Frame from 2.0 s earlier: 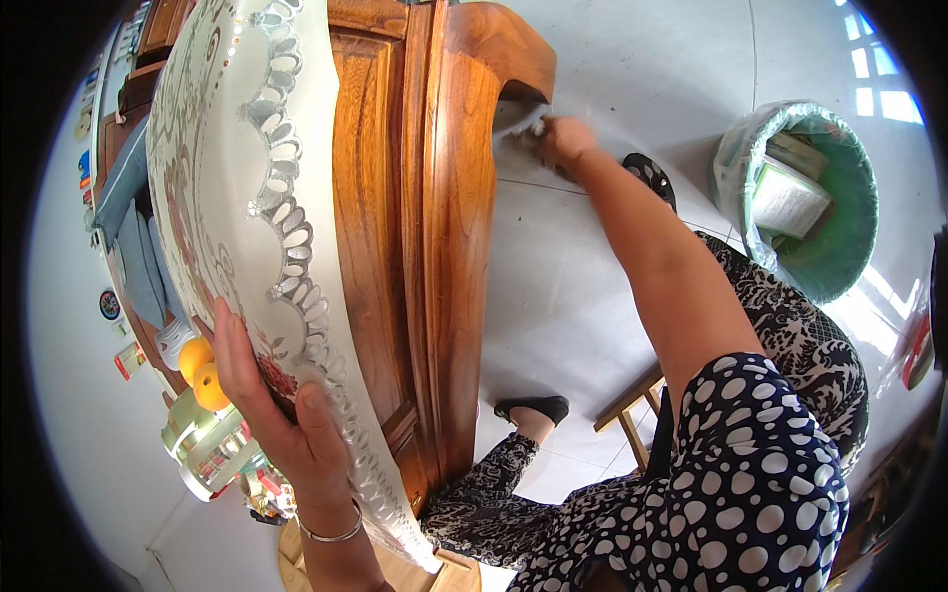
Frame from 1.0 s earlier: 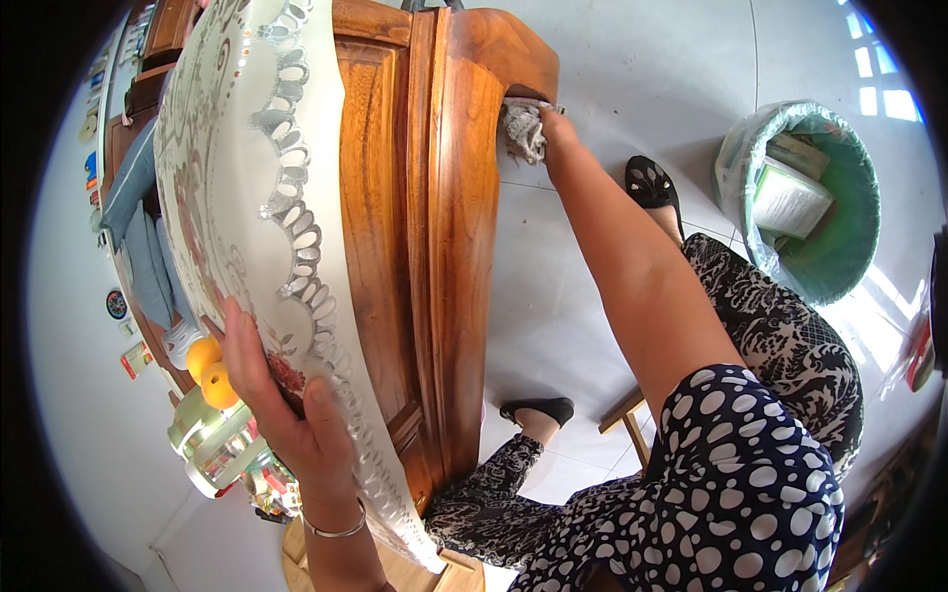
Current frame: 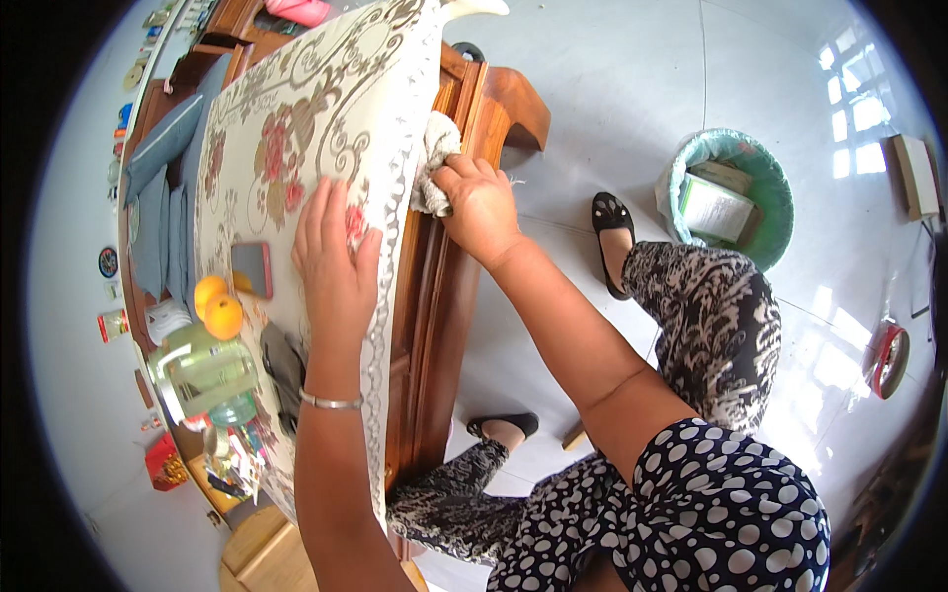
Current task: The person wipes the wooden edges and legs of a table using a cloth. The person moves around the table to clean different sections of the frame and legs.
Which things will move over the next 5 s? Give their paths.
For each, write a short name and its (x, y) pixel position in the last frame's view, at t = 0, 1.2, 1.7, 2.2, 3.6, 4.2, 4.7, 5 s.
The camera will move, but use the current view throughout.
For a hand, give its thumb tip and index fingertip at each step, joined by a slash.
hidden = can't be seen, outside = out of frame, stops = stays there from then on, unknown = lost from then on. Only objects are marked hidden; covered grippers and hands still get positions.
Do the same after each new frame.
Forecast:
grey-white cleaning cloth: (434, 160) (452, 110) (435, 176) (416, 353) (463, 92) (466, 94) (404, 306) (415, 365)
right hand: (454, 203)/(437, 186) (480, 119)/(454, 104) (463, 196)/(440, 179) (436, 358)/(424, 356) (436, 62)/(439, 32) (449, 91)/(464, 63) (396, 311)/(384, 271) (410, 373)/(387, 370)

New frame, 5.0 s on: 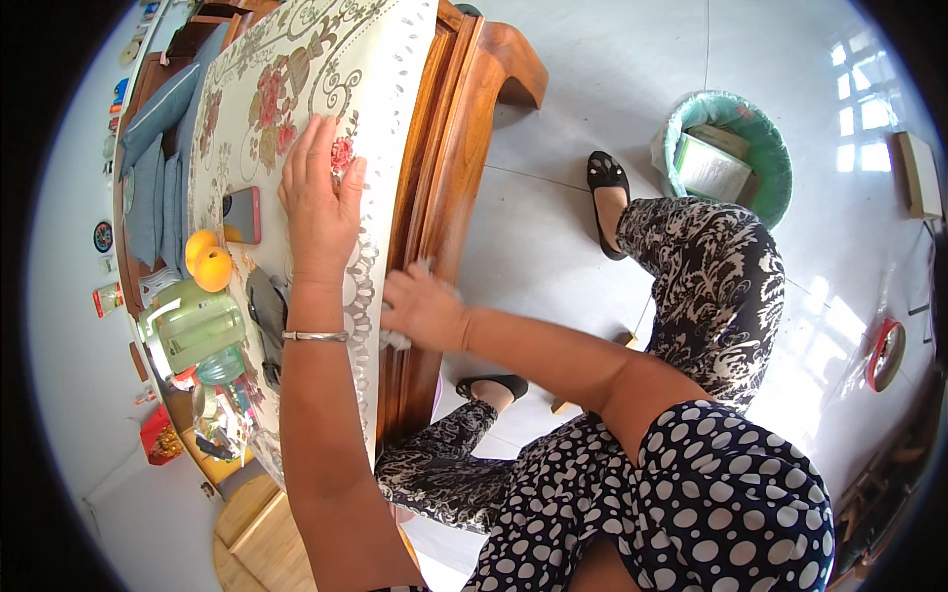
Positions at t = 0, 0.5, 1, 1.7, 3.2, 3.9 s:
grey-white cleaning cloth: (403, 314) (441, 52) (402, 179) (430, 88) (420, 243) (437, 56)
right hand: (397, 321)/(374, 318) (440, 68)/(437, 35) (400, 201)/(394, 168) (430, 107)/(428, 69) (401, 258)/(389, 261) (441, 50)/(438, 21)

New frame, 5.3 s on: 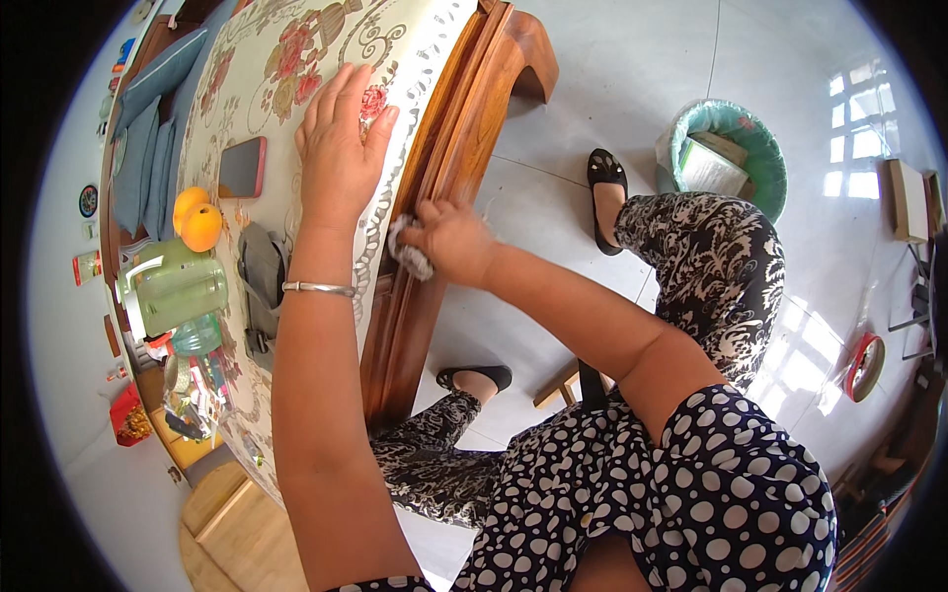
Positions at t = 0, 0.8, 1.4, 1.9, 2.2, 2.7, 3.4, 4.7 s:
grey-white cleaning cloth: (409, 252) (484, 47) (465, 124) (449, 199) (439, 237) (436, 282) (404, 409) (413, 298)
left hand: (391, 110)/(368, 68) (398, 106)/(375, 62) (434, 112)/(384, 58) (493, 402)/(489, 381) (478, 404)/(466, 392) (484, 411)/(472, 398) (484, 425)/(475, 412) (472, 438)/(462, 432)
right hand: (427, 250)/(411, 241) (495, 50)/(483, 29) (450, 190)/(432, 170) (460, 191)/(445, 169) (452, 232)/(434, 209) (444, 287)/(427, 259) (415, 406)/(395, 401) (429, 294)/(404, 285)

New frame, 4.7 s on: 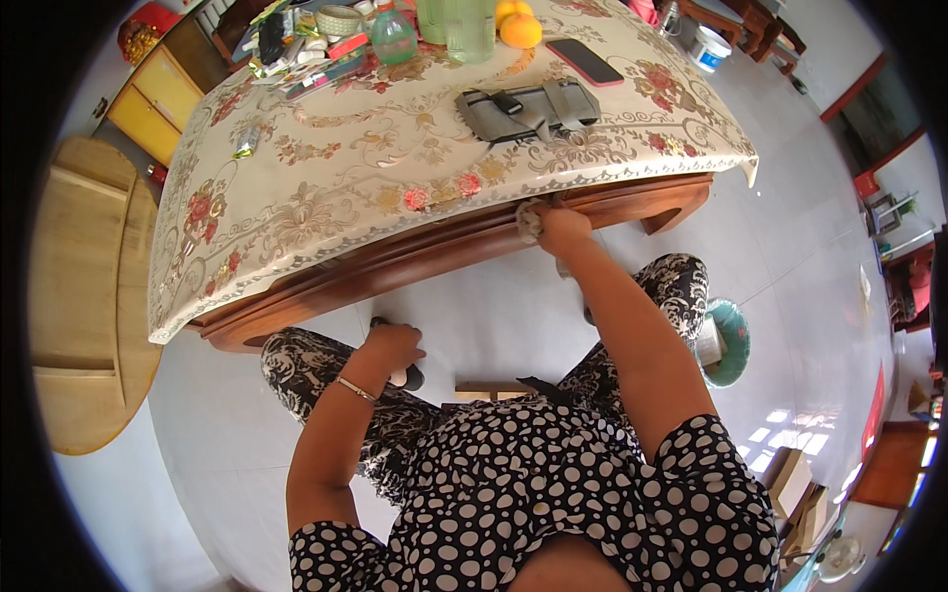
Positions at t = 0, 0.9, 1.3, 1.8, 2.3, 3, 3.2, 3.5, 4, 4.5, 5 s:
grey-white cleaning cloth: (529, 222) (428, 268) (352, 293) (475, 247) (543, 226) (371, 288) (352, 291) (405, 271) (527, 233) (601, 236) (532, 252)
right hand: (544, 231)/(533, 211) (442, 274)/(429, 249) (368, 289)/(361, 272) (482, 260)/(474, 228) (540, 227)/(548, 203) (386, 283)/(374, 267) (370, 288)/(357, 271) (424, 279)/(401, 251) (533, 240)/(527, 213) (601, 218)/(609, 210) (536, 229)/(530, 225)

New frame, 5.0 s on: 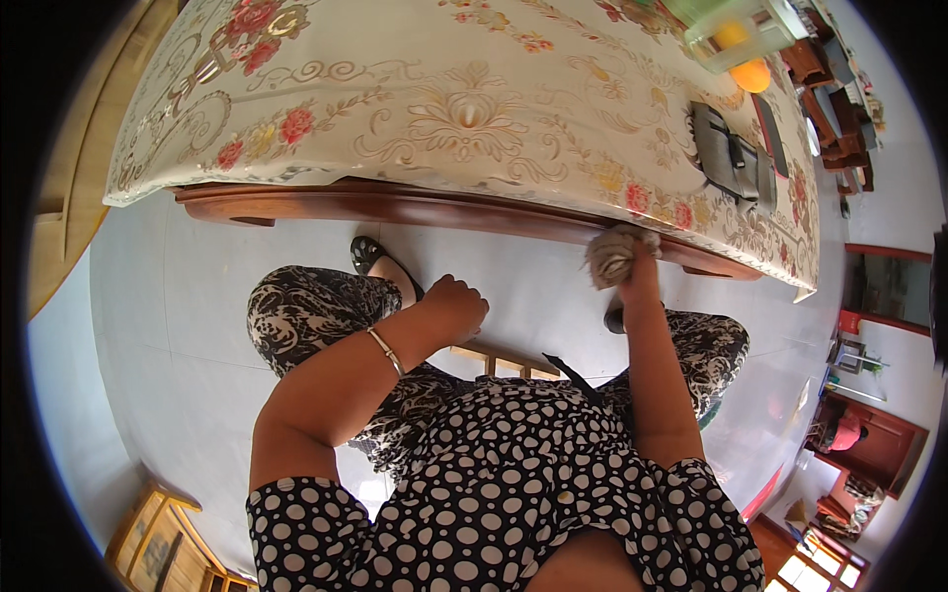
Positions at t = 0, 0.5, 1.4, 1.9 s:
grey-white cleaning cloth: (613, 256) (405, 230) (612, 255) (697, 269)
right hand: (631, 239)/(624, 230) (417, 200)/(402, 198) (628, 235)/(628, 230) (706, 249)/(699, 240)

